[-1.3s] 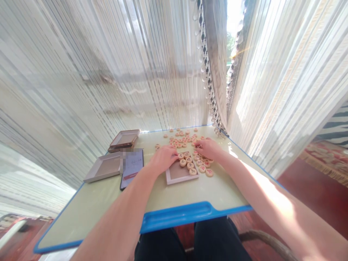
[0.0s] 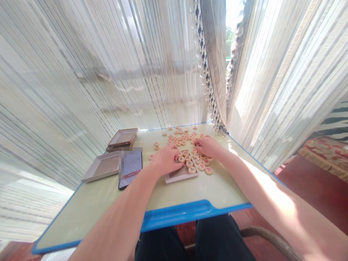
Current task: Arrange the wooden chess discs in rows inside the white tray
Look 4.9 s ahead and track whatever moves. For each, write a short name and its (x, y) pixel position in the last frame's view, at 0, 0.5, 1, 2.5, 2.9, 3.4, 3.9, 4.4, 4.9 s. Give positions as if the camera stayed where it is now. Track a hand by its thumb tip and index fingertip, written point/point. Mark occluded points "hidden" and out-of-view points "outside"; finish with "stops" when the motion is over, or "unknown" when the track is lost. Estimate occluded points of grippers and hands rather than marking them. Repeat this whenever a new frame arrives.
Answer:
round wooden chess disc: hidden hidden hidden (196, 144) (178, 159) (175, 166) (175, 170) (180, 168) (182, 166)
left hand: (182, 164)/(175, 162) (183, 163)/(175, 161) (174, 159)/(176, 159) (172, 156)/(173, 158) (170, 154)/(173, 156) stops
right hand: (197, 147)/(194, 144) (197, 146)/(195, 145) (197, 147)/(195, 145) (195, 145)/(194, 143) (179, 161)/(174, 158) (177, 169)/(175, 167) (177, 173)/(174, 171) (182, 169)/(179, 169) (182, 169)/(180, 168)

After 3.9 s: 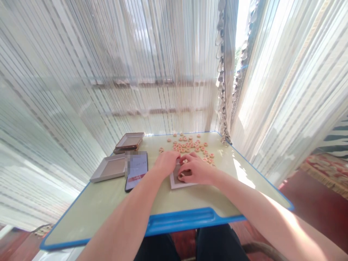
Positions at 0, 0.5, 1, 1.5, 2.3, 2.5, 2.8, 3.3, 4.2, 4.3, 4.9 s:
round wooden chess disc: (181, 175) (185, 174) (187, 172) (186, 173) (186, 173) (186, 173) (186, 173) (186, 173) (186, 173) (186, 173) (185, 169)
right hand: (181, 179)/(179, 177) (187, 176)/(183, 175) (187, 176)/(184, 175) (194, 154)/(190, 154) (203, 150)/(198, 149) (193, 153)/(187, 150) (196, 154)/(195, 155) (196, 156)/(196, 156) (198, 154)/(197, 152) (197, 154)/(195, 150) (187, 172)/(184, 175)

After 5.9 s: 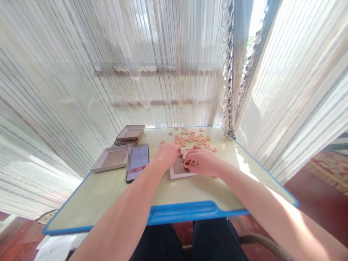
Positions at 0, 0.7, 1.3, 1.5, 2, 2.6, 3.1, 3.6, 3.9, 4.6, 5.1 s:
left hand: (177, 151)/(179, 153) (179, 159)/(180, 154) (182, 162)/(180, 154) (182, 164)/(181, 154) (185, 166)/(181, 155) (186, 166)/(181, 156) (185, 167)/(181, 154) (185, 166)/(181, 155) (184, 167)/(181, 155) (172, 150)/(175, 154) (171, 153)/(176, 156)
right hand: (189, 166)/(186, 168) (188, 165)/(187, 165) (187, 165)/(188, 165) (188, 165)/(188, 165) (188, 164)/(188, 165) (189, 164)/(188, 164) (192, 157)/(191, 158) (189, 163)/(186, 162) (190, 161)/(186, 159) (196, 149)/(194, 152) (203, 151)/(202, 154)

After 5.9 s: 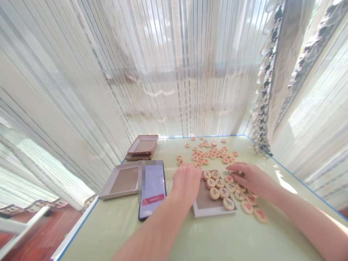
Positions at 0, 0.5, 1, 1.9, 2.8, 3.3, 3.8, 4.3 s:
round wooden chess disc: hidden hidden hidden (235, 175) (234, 168) (211, 182) (202, 195) hidden
left hand: (193, 174)/(199, 177) (192, 175)/(198, 177) (192, 175)/(199, 177) (196, 169)/(201, 171) (195, 168)/(199, 169) (196, 168)/(198, 164) (192, 171)/(200, 171) (195, 171)/(201, 172)
right hand: (233, 172)/(227, 170) (235, 174)/(226, 174) (231, 173)/(228, 173) (242, 179)/(236, 178) (237, 174)/(236, 173) (222, 193)/(214, 186) (210, 206)/(202, 206) (216, 229)/(206, 218)

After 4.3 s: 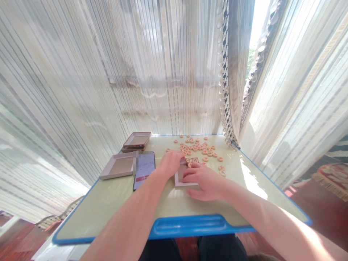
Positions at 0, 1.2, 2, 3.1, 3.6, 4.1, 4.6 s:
right hand: (189, 194)/(183, 188) (192, 190)/(188, 184) (197, 184)/(190, 182) (226, 177)/(216, 169) (222, 171)/(220, 167) (222, 170)/(225, 170) (195, 179)/(191, 173)

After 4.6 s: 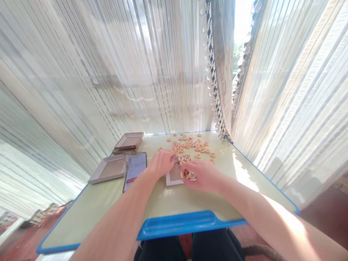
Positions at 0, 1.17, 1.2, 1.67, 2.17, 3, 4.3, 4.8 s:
right hand: (186, 177)/(182, 172) (185, 180)/(187, 182) (185, 180)/(188, 182) (186, 180)/(189, 183) (187, 183)/(186, 183) (191, 166)/(190, 168) (186, 173)/(183, 175) (187, 169)/(186, 171)

